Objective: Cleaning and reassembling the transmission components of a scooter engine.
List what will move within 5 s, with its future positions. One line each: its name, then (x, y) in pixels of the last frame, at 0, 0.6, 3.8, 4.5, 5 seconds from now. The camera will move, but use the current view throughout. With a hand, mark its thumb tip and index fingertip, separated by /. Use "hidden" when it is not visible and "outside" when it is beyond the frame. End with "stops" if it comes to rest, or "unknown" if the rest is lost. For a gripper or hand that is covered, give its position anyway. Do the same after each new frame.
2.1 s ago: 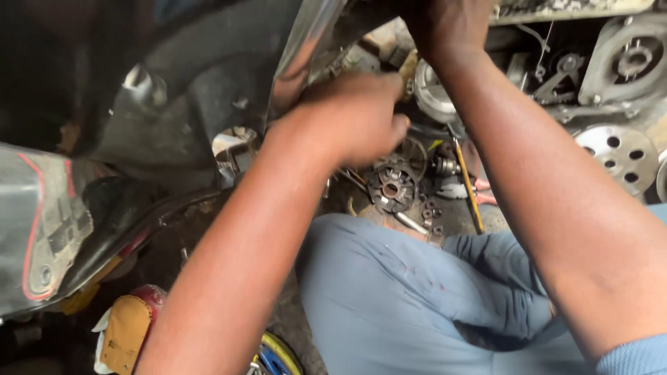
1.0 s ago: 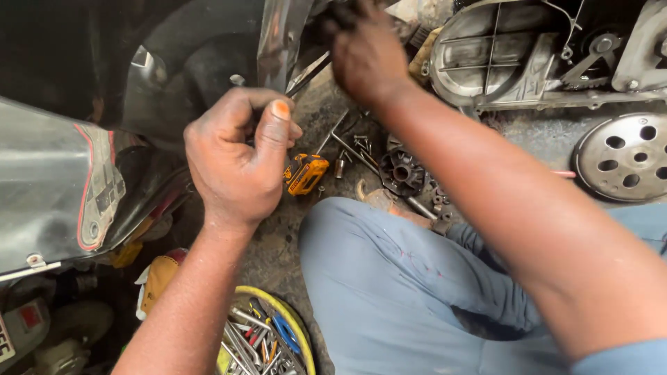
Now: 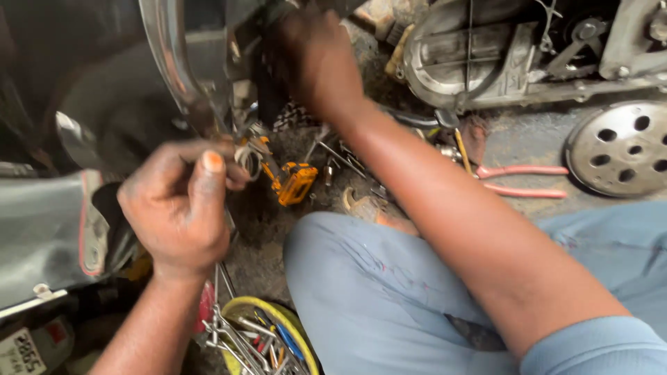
black-and-white patterned rag: (283, 89) (255, 36) hidden (567, 98) (525, 122)
left hand: (212, 149)/(228, 160) (218, 153)/(230, 159) (353, 125)/(352, 113) (493, 193)/(456, 123) (459, 134)/(444, 129)
right hand: (274, 67)/(274, 46) (239, 84)/(234, 64) unknown

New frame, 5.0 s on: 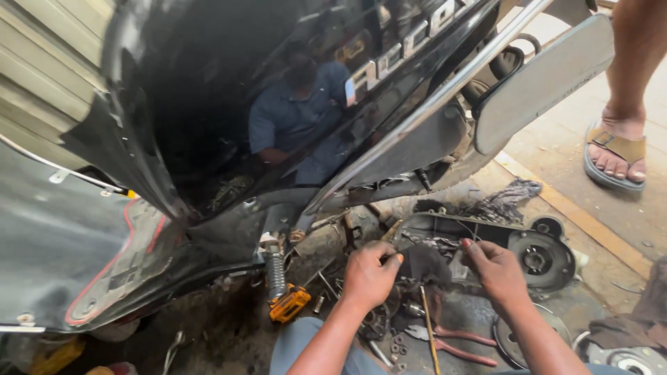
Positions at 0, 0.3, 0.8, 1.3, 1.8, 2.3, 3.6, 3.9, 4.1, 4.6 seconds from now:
black-and-white patterned rag: (429, 267) (423, 282) (433, 280) (412, 293) (412, 294) (331, 219) (318, 219) (331, 227) (404, 206) (439, 201)
left hand: (402, 258)/(394, 256) (410, 258)/(404, 257) (410, 255)/(404, 253) (401, 239)/(395, 235) (341, 236)/(338, 217) (302, 220)/(307, 224) (301, 218)/(302, 224) (306, 220)/(306, 227) (307, 235)/(307, 238) (308, 207)/(307, 210)
right hand: (467, 247)/(460, 255) (432, 279)/(439, 244) (459, 254)/(448, 264) (427, 295)/(411, 279) (423, 269)/(403, 263) (344, 201)/(341, 205) (312, 201)/(299, 208) (347, 202)/(332, 205) (396, 210)/(395, 207) (394, 208)/(404, 184)

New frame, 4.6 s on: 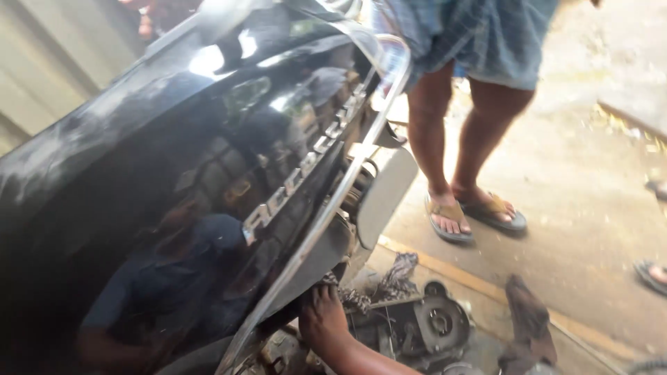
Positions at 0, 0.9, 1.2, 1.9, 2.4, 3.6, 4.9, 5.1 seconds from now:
black-and-white patterned rag: (339, 289) (322, 283) (317, 281) (302, 284) (314, 283) (313, 314) (364, 342) (379, 350)
left hand: (205, 355)/(206, 358) outside outside (246, 344)/(242, 343) (256, 331)/(249, 328) (292, 330)/(288, 327) (292, 331)/(288, 332) (290, 332)/(284, 334)
right hand: (302, 313)/(302, 284) (294, 255)/(289, 242) (313, 253)/(306, 247) (282, 260)/(284, 249) (302, 252)/(308, 251) (306, 332)/(319, 324) (366, 348)/(359, 339) (386, 328)/(376, 323)

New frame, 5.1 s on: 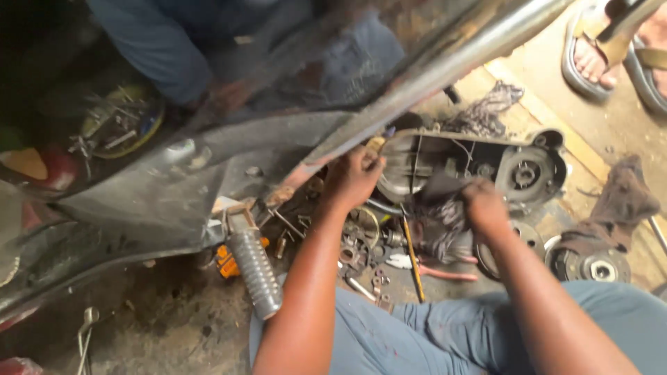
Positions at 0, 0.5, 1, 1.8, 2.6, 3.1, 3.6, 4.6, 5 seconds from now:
black-and-white patterned rag: (446, 214) (425, 217) (467, 202) (432, 199) (463, 190) (442, 199) (478, 197) (471, 197) (476, 193)
left hand: (384, 161)/(372, 160) (385, 161)/(378, 160) (438, 192)/(427, 171) (400, 168)/(404, 175) (460, 211)/(442, 198) (437, 185)/(447, 186) (390, 167)/(375, 146) (377, 168)/(374, 171) (382, 168)/(377, 170)
right hand: (464, 198)/(456, 189) (436, 216)/(437, 207) (486, 207)/(484, 195) (468, 223)/(481, 215) (471, 196)/(464, 169) (438, 215)/(446, 174) (474, 204)/(484, 185) (439, 206)/(445, 202) (456, 207)/(450, 197)

